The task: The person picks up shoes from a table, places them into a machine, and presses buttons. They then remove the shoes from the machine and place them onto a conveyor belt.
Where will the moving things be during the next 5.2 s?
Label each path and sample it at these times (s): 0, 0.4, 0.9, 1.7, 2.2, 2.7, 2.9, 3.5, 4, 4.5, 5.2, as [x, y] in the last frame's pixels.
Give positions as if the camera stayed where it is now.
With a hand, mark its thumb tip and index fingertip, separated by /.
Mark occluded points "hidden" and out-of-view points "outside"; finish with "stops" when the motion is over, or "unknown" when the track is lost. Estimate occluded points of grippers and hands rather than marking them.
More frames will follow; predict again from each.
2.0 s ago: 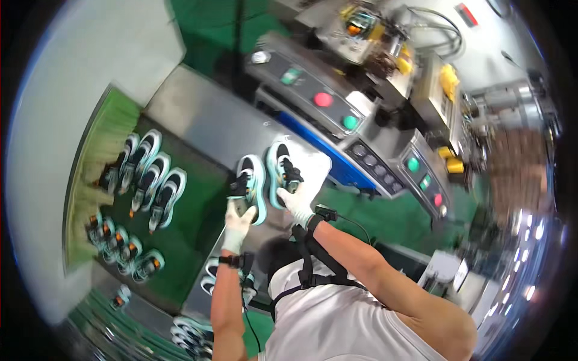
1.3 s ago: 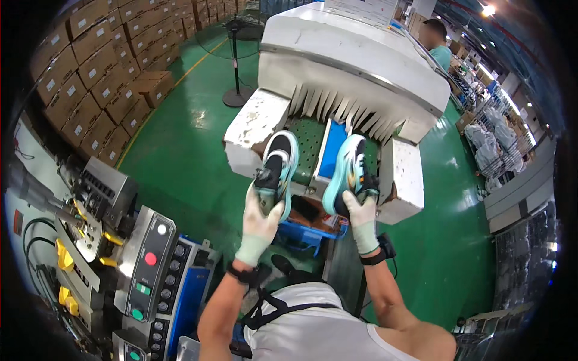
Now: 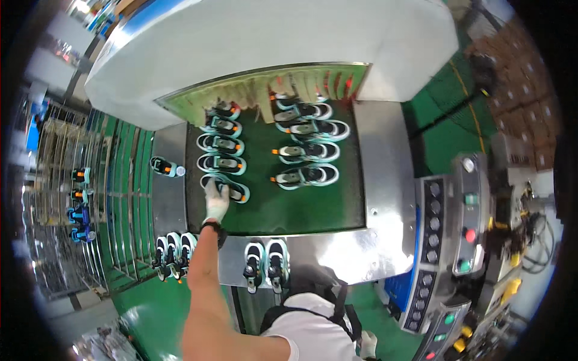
black and turquoise sneaker: [226, 189] [273, 194] [437, 304] outside outside outside outside outside [470, 340] [480, 310] [482, 321]
black and turquoise sneaker: hidden hidden hidden hidden [492, 332] [492, 332] [492, 332] [482, 301] [483, 328] [398, 249] [393, 240]
black and turquoise sneaker: [307, 176] [307, 176] [307, 176] [307, 176] [307, 176] [307, 176] [307, 176] [307, 176] [307, 176] [307, 176] [319, 179]
left hand: [226, 186]/[214, 177] [288, 197]/[284, 192] [432, 319]/[453, 314] [465, 341]/[476, 334] [461, 335]/[472, 328] [459, 337]/[471, 329] [467, 335]/[476, 327] [480, 298]/[487, 288] [481, 313]/[481, 310] [381, 250]/[384, 232] [330, 190]/[333, 175]
right hand: [362, 333]/[362, 330] [375, 273]/[383, 262] [419, 312]/[426, 302] outside outside outside outside outside [471, 347]/[472, 341] [486, 301]/[481, 302] [424, 307]/[446, 304]

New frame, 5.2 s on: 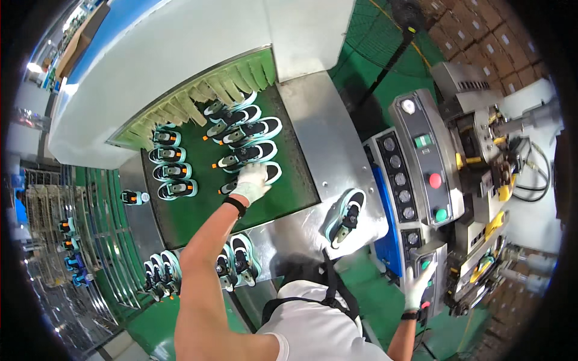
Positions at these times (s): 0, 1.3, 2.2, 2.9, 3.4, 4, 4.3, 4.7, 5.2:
black and turquoise sneaker: [345, 218] [345, 218] [345, 218] [345, 218] [345, 218] [359, 230] [381, 315] outside outside
black and turquoise sneaker: [256, 177] [467, 247] [488, 195] [481, 148] [473, 135] hidden hidden hidden hidden
black and turquoise sneaker: [523, 175] [523, 175] [514, 155] [325, 202] [311, 211] [340, 214] [391, 305] outside outside
left hand: [267, 184]/[265, 169] [470, 150]/[474, 133] [456, 132]/[455, 110] [311, 227]/[298, 212] [320, 222]/[305, 211] [328, 218]/[326, 205] [376, 288]/[382, 281] outside outside
right hand: [411, 271]/[434, 262] [453, 273]/[457, 247] [487, 208]/[482, 193] [465, 135]/[465, 134] [410, 205]/[430, 192] [354, 237]/[359, 232] [373, 317]/[375, 315] outside outside

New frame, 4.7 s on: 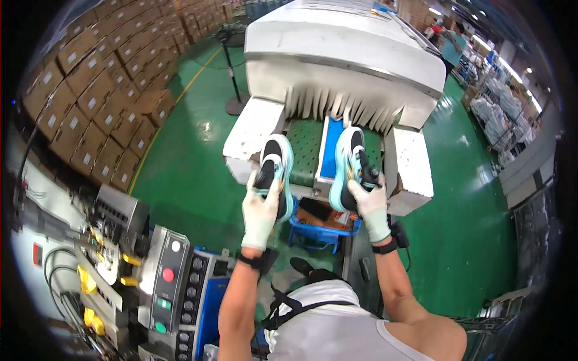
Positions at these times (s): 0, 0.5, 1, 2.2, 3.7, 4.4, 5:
black and turquoise sneaker: [89, 236] [89, 236] [89, 236] [89, 236] [89, 236] [114, 243] outside
black and turquoise sneaker: [350, 169] [357, 127] hidden [364, 106] [364, 106] [364, 106] hidden
black and turquoise sneaker: [275, 173] [296, 119] hidden [301, 95] [301, 95] [301, 95] hidden
black and turquoise sneaker: outside outside outside outside [157, 246] [158, 244] [120, 232]
left hand: [278, 185]/[259, 173] [306, 142]/[292, 123] outside outside [110, 256]/[102, 257] [114, 250]/[117, 247] outside
right hand: [349, 185]/[363, 170] [349, 122]/[364, 110] [247, 273]/[239, 261] outside/[201, 357] [171, 254]/[171, 247] [171, 255]/[165, 240] [122, 239]/[126, 236]

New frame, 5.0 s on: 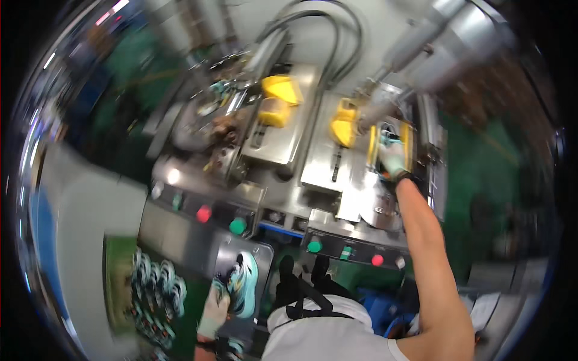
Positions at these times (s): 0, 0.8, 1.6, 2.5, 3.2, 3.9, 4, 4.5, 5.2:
black and turquoise sneaker: [240, 283] [225, 269] [225, 269] [225, 269] [225, 269] [225, 269] [225, 269] [225, 269] [223, 265]
black and turquoise sneaker: hidden hidden hidden [238, 102] [235, 108] [186, 272] [202, 294] [207, 282] [198, 278]
black and turquoise sneaker: [390, 146] [402, 147] stops
black and turquoise sneaker: hidden [180, 289] [220, 288] [312, 205] [305, 203] [257, 102] [247, 109] [242, 96] [242, 96]
left hand: [227, 298]/[225, 287] [192, 289]/[177, 279] [202, 284]/[199, 260] [225, 116]/[213, 103] [236, 107]/[226, 106] [196, 284]/[190, 279] [217, 293]/[209, 292] [227, 282]/[214, 282] [216, 286]/[209, 280]
right hand: [379, 145]/[381, 149] [332, 254]/[336, 229] [237, 302]/[227, 277] [323, 238]/[320, 210] [309, 227]/[317, 203] [245, 101]/[250, 103] [249, 102]/[253, 103] [268, 199]/[262, 173] [230, 276]/[235, 266]

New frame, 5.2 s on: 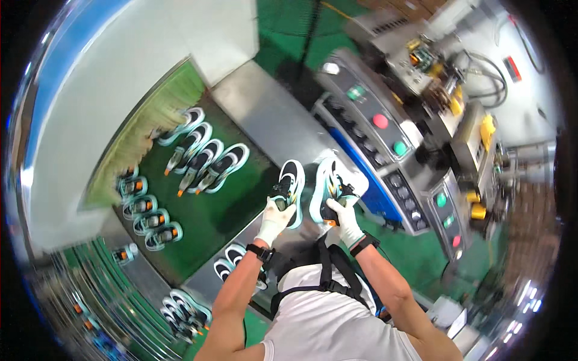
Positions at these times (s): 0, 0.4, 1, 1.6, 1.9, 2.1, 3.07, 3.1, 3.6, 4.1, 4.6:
black and turquoise sneaker: [331, 189] [409, 281] outside hidden hidden hidden outside stops
black and turquoise sneaker: [288, 190] [410, 260] [422, 356] hidden hidden hidden [432, 360] stops
black and turquoise sneaker: [506, 181] [506, 181] [506, 181] [506, 181] [506, 181] [506, 181] [506, 181] [506, 181] [506, 181] [506, 181] [478, 174]
black and turquoise sneaker: [163, 236] [163, 236] [163, 236] [163, 236] [163, 236] [169, 235] [452, 245] [457, 250] [478, 263] [483, 258] [483, 260]
left hand: [299, 208]/[285, 198] [387, 267]/[393, 253] [421, 351]/[434, 347] [322, 219]/[316, 209] [174, 237]/[156, 239] [171, 231]/[165, 232] [457, 219]/[473, 197] [460, 218]/[476, 197] [480, 211]/[485, 192] [485, 182]/[482, 162] [469, 163]/[465, 160]
right hand: [331, 204]/[336, 196] [396, 287]/[395, 281] outside [408, 282]/[416, 277] [380, 266]/[391, 259] [369, 257]/[380, 248] [434, 259]/[428, 241] [438, 263]/[433, 245] [462, 272]/[459, 259] [465, 264]/[460, 254] [459, 269]/[461, 262]

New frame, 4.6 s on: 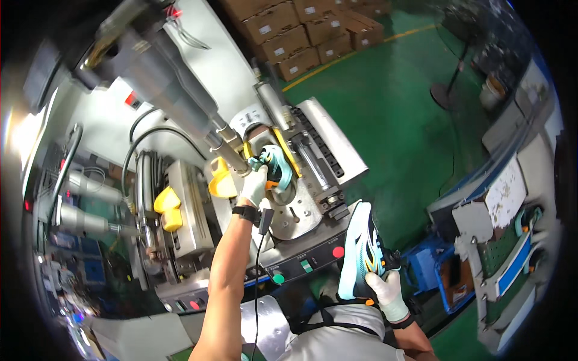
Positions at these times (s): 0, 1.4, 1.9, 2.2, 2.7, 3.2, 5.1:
black and turquoise sneaker: [275, 169] [267, 331] stops
black and turquoise sneaker: hidden hidden hidden hidden [153, 229] [153, 229] [265, 353]
black and turquoise sneaker: [364, 253] hidden hidden hidden [267, 141] [267, 141] hidden
black and turquoise sneaker: outside outside [250, 356] [239, 360] [229, 324] [231, 277] [175, 215]
left hand: [267, 170]/[267, 170] [277, 345]/[265, 342] [253, 354]/[245, 354] outside/[232, 359] [198, 328]/[185, 316] [157, 249]/[148, 245] [282, 351]/[270, 358]
right hand: [368, 276]/[369, 256] [296, 278]/[282, 259] [316, 309]/[309, 290] [269, 335]/[267, 320] [239, 327]/[229, 311] [247, 289]/[239, 270] [166, 223]/[171, 224]

